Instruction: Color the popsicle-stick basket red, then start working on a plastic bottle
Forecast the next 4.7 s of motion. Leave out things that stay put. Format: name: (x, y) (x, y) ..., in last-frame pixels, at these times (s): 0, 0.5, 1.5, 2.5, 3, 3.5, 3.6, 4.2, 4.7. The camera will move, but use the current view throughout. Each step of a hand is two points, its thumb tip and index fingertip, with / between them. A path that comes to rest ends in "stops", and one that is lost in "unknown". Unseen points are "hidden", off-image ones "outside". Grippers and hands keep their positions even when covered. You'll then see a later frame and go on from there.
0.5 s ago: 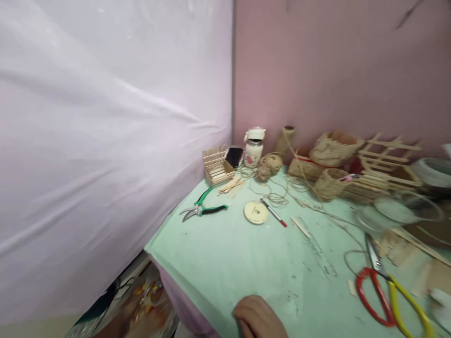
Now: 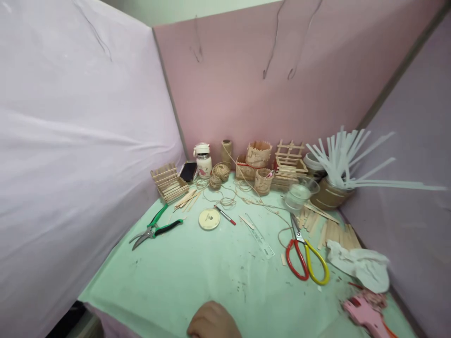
plastic iced tea bottle: hidden (208, 219) (233, 226) (205, 229) (213, 238) (220, 238) (224, 230) stops
wooden popsicle stick: hidden hidden hidden hidden hidden hidden (321, 215) (245, 240) (235, 244)
right hand: (189, 329)/(186, 334) (220, 289)/(232, 243) (219, 249)/(251, 224) (260, 242)/(259, 242) (336, 227)/(332, 229) (327, 223)/(326, 225) (315, 215)/(315, 216) (240, 244)/(244, 242) (233, 249)/(237, 248)

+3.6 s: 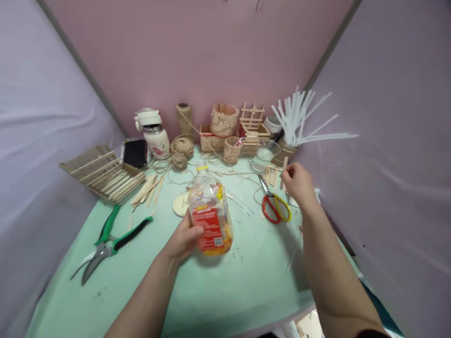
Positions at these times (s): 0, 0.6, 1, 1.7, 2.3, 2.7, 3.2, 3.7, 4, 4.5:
plastic iced tea bottle: (210, 214) (211, 209) (211, 212) (216, 201) stops
wooden popsicle stick: (284, 173) (236, 217) (226, 223) (222, 224) hidden hidden hidden hidden hidden (218, 217)
left hand: (203, 229)/(209, 204) (204, 227)/(211, 204) (205, 236)/(206, 204) (220, 227)/(203, 192) (227, 232)/(202, 195) (226, 232)/(204, 193) (228, 228)/(205, 194) (232, 226)/(199, 191) (225, 222)/(201, 190) (228, 223)/(200, 192)
right hand: (280, 174)/(279, 174) (234, 222)/(233, 218) (225, 229)/(227, 226) (223, 227)/(220, 224) (222, 226)/(218, 229) (223, 222)/(216, 227) (222, 223)/(219, 225) (222, 226)/(220, 227) (219, 229)/(218, 229) (221, 226)/(220, 230)

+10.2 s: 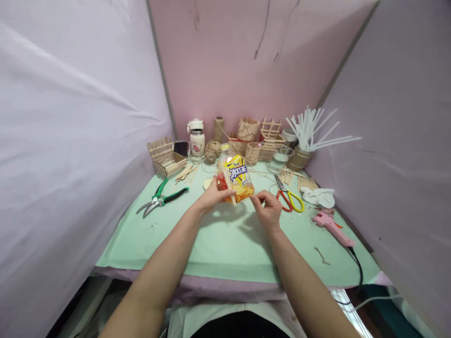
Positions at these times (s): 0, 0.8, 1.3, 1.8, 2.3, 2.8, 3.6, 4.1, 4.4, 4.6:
wooden popsicle stick: (230, 187) (221, 185) (228, 182) (238, 195) stops
left hand: (240, 192)/(227, 178) (227, 181)/(234, 183) (237, 188)/(223, 175) (243, 201)/(231, 177) (242, 202)/(231, 176) (242, 205)/(231, 176) (241, 205)/(230, 176) (242, 205)/(230, 176) (242, 202)/(230, 176) (242, 202)/(230, 177)
right hand: (250, 193)/(254, 203) (252, 193)/(256, 204) (235, 203)/(245, 192) (242, 195)/(254, 182) (233, 199)/(253, 175) stops

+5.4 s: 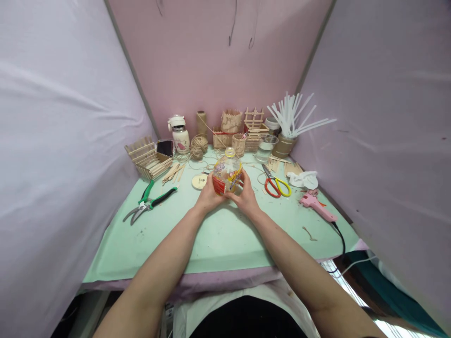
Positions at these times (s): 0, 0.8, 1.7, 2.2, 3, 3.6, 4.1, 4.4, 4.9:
plastic iced tea bottle: (228, 173) (229, 172) (229, 173) (226, 173) (218, 168) (221, 165) (221, 168) (218, 165) (224, 175)
wooden popsicle stick: (227, 188) (227, 190) (228, 189) (222, 183) (219, 178) (224, 182) (225, 183) (223, 179) (221, 183)
red and yellow scissors: (274, 182) (274, 182) (274, 182) (274, 182) (274, 182) (272, 183) (270, 186) (272, 201) (253, 209)
left hand: (232, 195)/(217, 171) (234, 197)/(219, 171) (233, 196)/(219, 170) (233, 192)/(222, 175) (228, 186)/(211, 170) (228, 189)/(211, 165) (229, 190)/(211, 167) (229, 188)/(209, 166) (232, 194)/(223, 174)
right hand: (223, 193)/(239, 167) (230, 190)/(227, 182) (233, 189)/(235, 182) (251, 181)/(256, 177) (259, 180)/(260, 176) (275, 189)/(277, 190) (274, 195)/(276, 195) (274, 211)/(274, 211) (250, 209)/(258, 209)

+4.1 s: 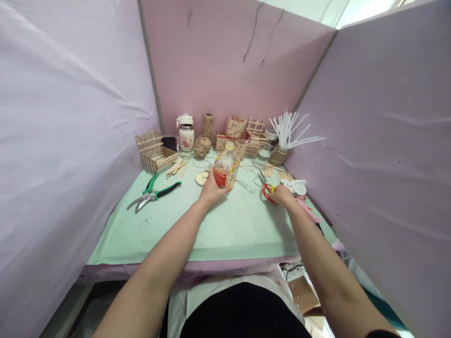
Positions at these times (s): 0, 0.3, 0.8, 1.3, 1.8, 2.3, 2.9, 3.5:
plastic iced tea bottle: (225, 167) (223, 164) (230, 173) (235, 170) (237, 171) (237, 171) (229, 164) (234, 175)
wooden popsicle stick: (228, 181) (227, 178) (228, 180) (234, 184) (235, 185) (235, 187) (231, 179) (233, 188)
red and yellow scissors: (268, 188) (269, 200) (258, 201) (255, 187) (238, 181) (238, 180) (247, 188) (267, 202)
left hand: (232, 188)/(216, 166) (231, 186)/(215, 164) (238, 190)/(228, 173) (238, 195)/(226, 171) (238, 196)/(227, 171) (239, 195)/(228, 173) (234, 188)/(220, 165) (235, 197)/(224, 170)
right hand: (269, 197)/(271, 197) (271, 210)/(270, 210) (255, 203)/(260, 205) (244, 186)/(257, 187) (236, 180)/(250, 180) (237, 179)/(249, 179) (244, 185)/(259, 186) (255, 200)/(267, 202)

